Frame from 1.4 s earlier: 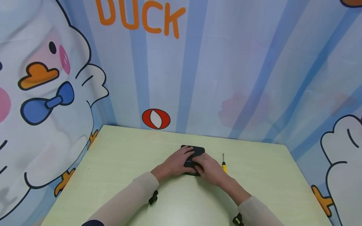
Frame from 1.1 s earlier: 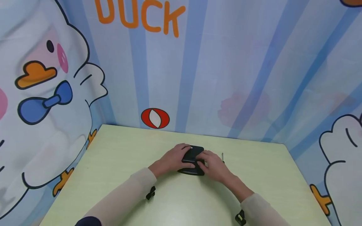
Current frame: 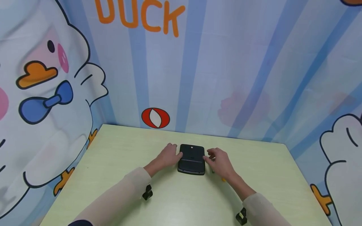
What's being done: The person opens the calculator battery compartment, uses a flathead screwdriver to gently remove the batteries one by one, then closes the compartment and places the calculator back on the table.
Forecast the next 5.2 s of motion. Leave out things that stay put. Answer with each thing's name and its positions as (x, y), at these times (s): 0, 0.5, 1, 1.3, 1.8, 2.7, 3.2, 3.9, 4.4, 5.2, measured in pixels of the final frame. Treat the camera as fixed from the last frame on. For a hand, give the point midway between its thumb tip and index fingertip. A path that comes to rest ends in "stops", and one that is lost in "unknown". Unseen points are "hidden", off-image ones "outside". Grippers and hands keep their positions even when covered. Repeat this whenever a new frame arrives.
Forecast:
black desktop calculator: (192, 159) (192, 159) (192, 160) (192, 159) (192, 151) (194, 146) (194, 144) (196, 142) (195, 144) (194, 146)
left hand: (179, 148) (180, 153) (180, 152) (181, 151) (182, 145) (183, 142) (182, 138) (181, 134) (182, 135) (180, 137)
right hand: (203, 151) (202, 152) (202, 154) (202, 153) (202, 149) (204, 144) (205, 143) (209, 140) (208, 141) (206, 142)

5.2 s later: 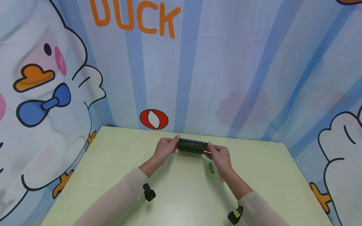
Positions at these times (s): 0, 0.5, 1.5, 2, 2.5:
black desktop calculator: (192, 146) (191, 146) (191, 153) (189, 155) (189, 157)
left hand: (179, 138) (177, 140) (177, 144) stops
right hand: (205, 142) (203, 145) (203, 149) (201, 151) (200, 153)

